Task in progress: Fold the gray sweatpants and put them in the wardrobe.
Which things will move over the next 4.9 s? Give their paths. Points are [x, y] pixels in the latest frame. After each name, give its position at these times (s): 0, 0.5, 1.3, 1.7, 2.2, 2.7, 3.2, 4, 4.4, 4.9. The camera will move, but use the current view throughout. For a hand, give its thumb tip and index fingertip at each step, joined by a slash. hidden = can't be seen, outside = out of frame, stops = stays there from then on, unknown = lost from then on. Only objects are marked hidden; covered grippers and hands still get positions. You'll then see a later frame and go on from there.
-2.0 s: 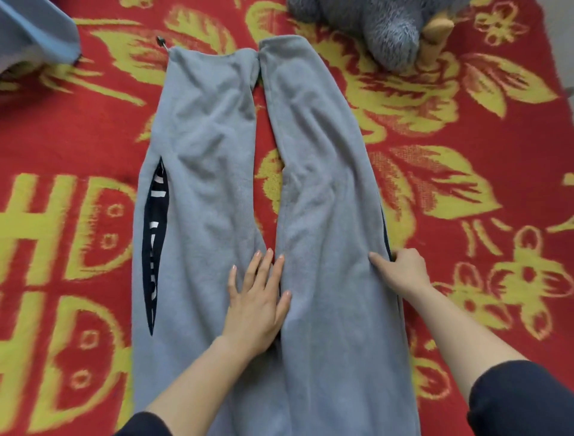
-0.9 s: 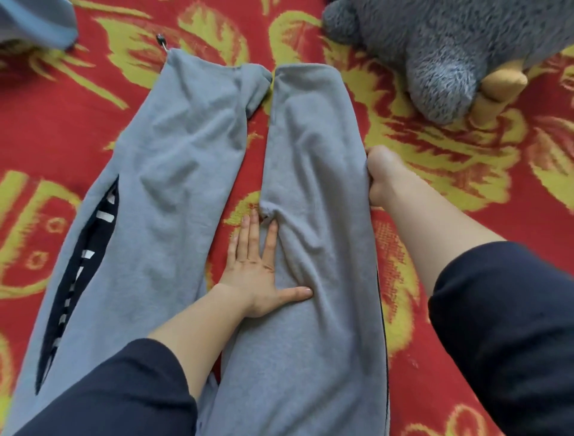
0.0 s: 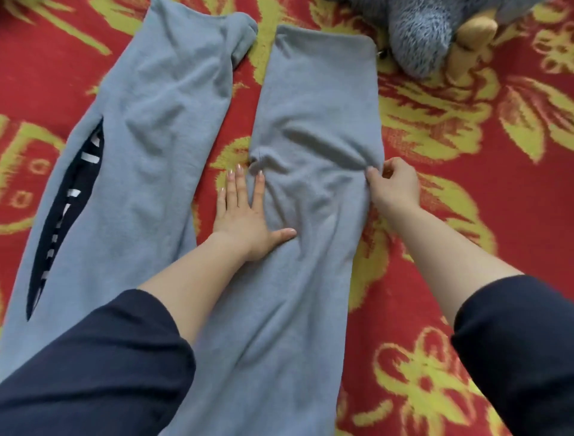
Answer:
gray sweatpants: [215, 283] [207, 309] [45, 412] [90, 333] [80, 342] [123, 300] [93, 280] [126, 236] [122, 268] [100, 294]
left hand: [296, 226]/[256, 169] outside outside outside outside [60, 296]/[50, 288] outside [91, 196]/[63, 167] [93, 193]/[62, 163] [18, 371]/[7, 308]
right hand: [369, 167]/[372, 173] [336, 312]/[335, 309] outside/[36, 245] [89, 403]/[100, 376] [89, 366]/[100, 344] [116, 188]/[133, 181] [69, 184]/[74, 187] [98, 14]/[141, 11] [131, 179]/[143, 141] [108, 412]/[155, 353]

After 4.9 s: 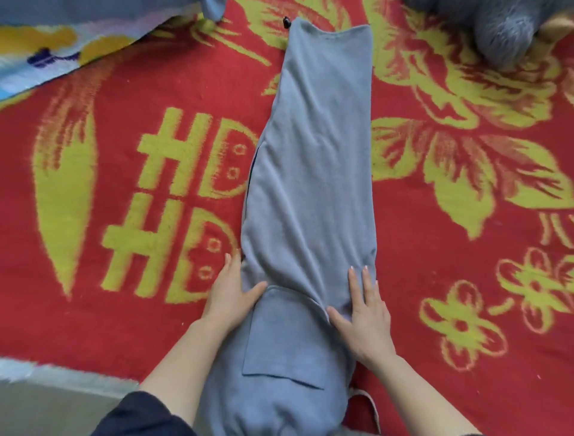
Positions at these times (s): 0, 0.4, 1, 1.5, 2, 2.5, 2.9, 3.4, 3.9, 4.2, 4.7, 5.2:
gray sweatpants: [309, 229] [307, 246] outside [358, 428] [337, 263] [332, 233] [331, 232] [345, 259] [369, 366] [345, 311] [330, 303] [333, 324]
left hand: [267, 280]/[242, 244] [242, 386]/[218, 366] outside [290, 435]/outside [276, 156]/[282, 161] [303, 249]/[305, 213] [291, 351]/[298, 303] [297, 351]/[298, 350] [322, 404]/[331, 402] [301, 264]/[309, 268] [316, 248]/[298, 219] [319, 286]/[309, 245]
right hand: [327, 306]/[355, 265] [310, 414]/[330, 420] outside [446, 420]/outside [395, 165]/[376, 173] [363, 237]/[379, 197] [365, 372]/[361, 312] [389, 340]/[393, 342] [418, 369]/[421, 370] [389, 252]/[394, 255] [339, 258]/[342, 217] [349, 288]/[351, 268]

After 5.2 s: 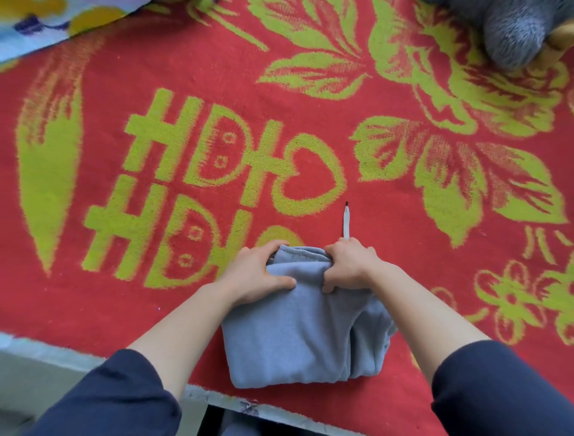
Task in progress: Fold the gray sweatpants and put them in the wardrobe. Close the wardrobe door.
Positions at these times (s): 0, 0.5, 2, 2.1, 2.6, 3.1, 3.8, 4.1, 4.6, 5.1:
gray sweatpants: [303, 319] [301, 419] outside outside outside outside outside stops
left hand: [294, 280]/[290, 239] [283, 424]/[269, 386] outside outside outside outside outside unknown
right hand: [325, 285]/[329, 265] [346, 421]/[340, 392] outside outside outside outside outside unknown

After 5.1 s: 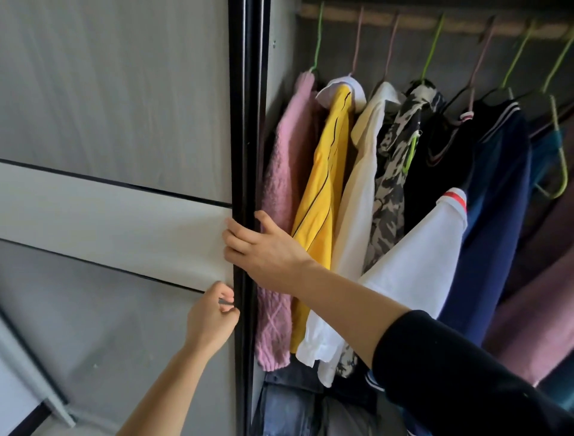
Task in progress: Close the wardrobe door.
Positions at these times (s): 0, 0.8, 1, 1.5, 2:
gray sliding wardrobe door: [117, 225] [213, 257] [267, 258] [427, 277] [537, 306]
left hand: [230, 310]/[233, 300] [313, 328]/[333, 304] [372, 304]/[364, 250] [482, 359]/[532, 281] [561, 379]/outside
right hand: [251, 262]/[233, 246] [361, 272]/[364, 272] [429, 282]/[428, 284] outside outside

